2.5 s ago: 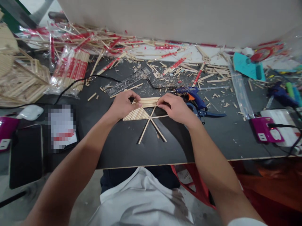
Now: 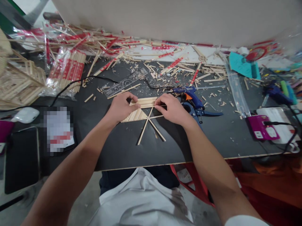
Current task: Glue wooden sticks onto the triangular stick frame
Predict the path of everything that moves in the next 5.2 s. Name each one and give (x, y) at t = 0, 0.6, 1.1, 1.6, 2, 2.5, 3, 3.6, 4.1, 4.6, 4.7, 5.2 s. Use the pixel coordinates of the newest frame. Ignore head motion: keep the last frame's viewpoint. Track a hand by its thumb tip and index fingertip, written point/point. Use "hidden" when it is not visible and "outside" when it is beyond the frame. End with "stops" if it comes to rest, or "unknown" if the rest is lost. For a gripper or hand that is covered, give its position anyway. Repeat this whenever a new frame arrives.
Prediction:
left hand: (140, 106)/(137, 103) (139, 106)/(136, 103) (140, 107)/(136, 103) (140, 106)/(136, 103) (142, 106)/(139, 104) (143, 106)/(141, 105) (144, 106)/(141, 105) (147, 107)/(146, 108) (144, 107)/(147, 108) stops

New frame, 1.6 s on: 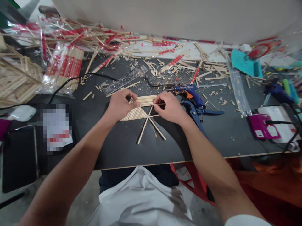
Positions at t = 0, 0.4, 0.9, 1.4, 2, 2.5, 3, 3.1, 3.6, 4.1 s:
left hand: (139, 105)/(136, 102) (142, 104)/(139, 102) (143, 105)/(140, 103) (143, 104)/(141, 104) (147, 106)/(146, 106) (144, 105)/(147, 107) (143, 106)/(149, 105) (144, 106)/(149, 105) (143, 104)/(147, 106) (142, 104)/(148, 104)

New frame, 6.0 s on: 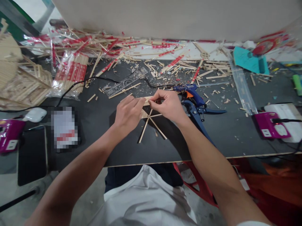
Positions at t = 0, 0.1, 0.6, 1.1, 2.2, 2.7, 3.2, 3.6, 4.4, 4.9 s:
blue cutting pliers: (197, 115) (197, 115) (197, 115) (197, 115) (177, 118) (158, 109) (155, 107) (155, 108) (155, 109) (153, 108)
thin wooden stick: (148, 101) (148, 101) (149, 101) (155, 100) (150, 90) (143, 82) (152, 90) (155, 91) (155, 91) (152, 91)
left hand: (140, 103)/(144, 104) (139, 103)/(144, 104) (139, 103)/(147, 103) (138, 104)/(145, 106) (138, 99)/(140, 97) (132, 95)/(135, 91) (140, 100)/(141, 98) stops
right hand: (150, 103)/(154, 105) (150, 103)/(153, 105) (154, 100)/(152, 99) (198, 122)/(205, 108) (178, 126)/(176, 124) (158, 119)/(158, 115) (155, 117)/(153, 112) (156, 119)/(154, 112) (155, 121)/(154, 113) (155, 119)/(154, 116)

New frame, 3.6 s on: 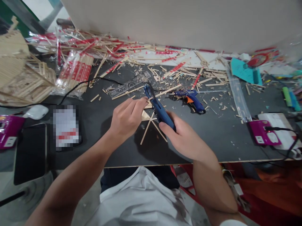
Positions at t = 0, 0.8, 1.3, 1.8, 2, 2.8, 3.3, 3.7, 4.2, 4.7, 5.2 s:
blue cutting pliers: (160, 111) (159, 113) (157, 111) (156, 110) (155, 110) (152, 107) (151, 108) (158, 106) (162, 104) (153, 107) (155, 104)
thin wooden stick: (160, 95) (160, 96) (157, 95) (155, 94) (154, 94) (144, 99) (142, 101) (134, 92) (137, 92) (138, 94) (142, 95)
left hand: (146, 105)/(148, 104) (145, 105)/(147, 104) (144, 104)/(146, 103) (143, 101)/(144, 103) (142, 101)/(144, 102) (138, 102)/(143, 102) (136, 104)/(140, 104) (131, 98)/(134, 98) (139, 89)/(134, 93) (140, 91)/(135, 93) (143, 97)/(140, 100)
right hand: (160, 122)/(158, 115) (159, 123)/(157, 116) (158, 122)/(156, 119) (154, 118)/(157, 125) (154, 117)/(158, 126) (150, 113)/(159, 125) (149, 113)/(160, 127) (155, 113)/(163, 126) (157, 109)/(163, 123) (152, 114)/(160, 125) (153, 111)/(159, 123)

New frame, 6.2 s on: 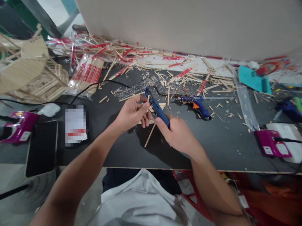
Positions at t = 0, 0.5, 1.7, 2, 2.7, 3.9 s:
blue cutting pliers: (159, 111) (158, 112) (157, 112) (156, 113) (155, 113) (181, 114)
left hand: (158, 103)/(149, 105) (155, 106)/(151, 108) (152, 107)/(150, 110) (147, 107)/(148, 110) (147, 107)/(147, 110) (149, 104)/(148, 109)
right hand: (155, 118)/(157, 125) (155, 121)/(159, 123) (155, 119)/(160, 126) (155, 120)/(161, 127) (154, 119)/(158, 124) (177, 122)/(179, 126)

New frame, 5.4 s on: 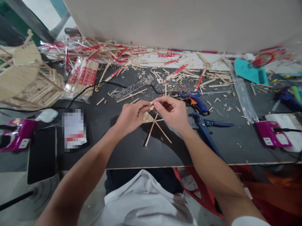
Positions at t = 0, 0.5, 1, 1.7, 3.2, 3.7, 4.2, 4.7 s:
left hand: (146, 107)/(150, 107) (147, 110)/(152, 107) (147, 109)/(151, 108) (149, 108)/(154, 106) (146, 111)/(152, 115) (146, 112)/(151, 115) (147, 109)/(153, 109) (149, 107)/(153, 108)
right hand: (154, 103)/(152, 105) (155, 105)/(154, 106) (154, 105)/(156, 106) (154, 105)/(163, 104) (158, 107)/(156, 110) (156, 105)/(163, 109) (156, 105)/(160, 110) (155, 103)/(154, 104)

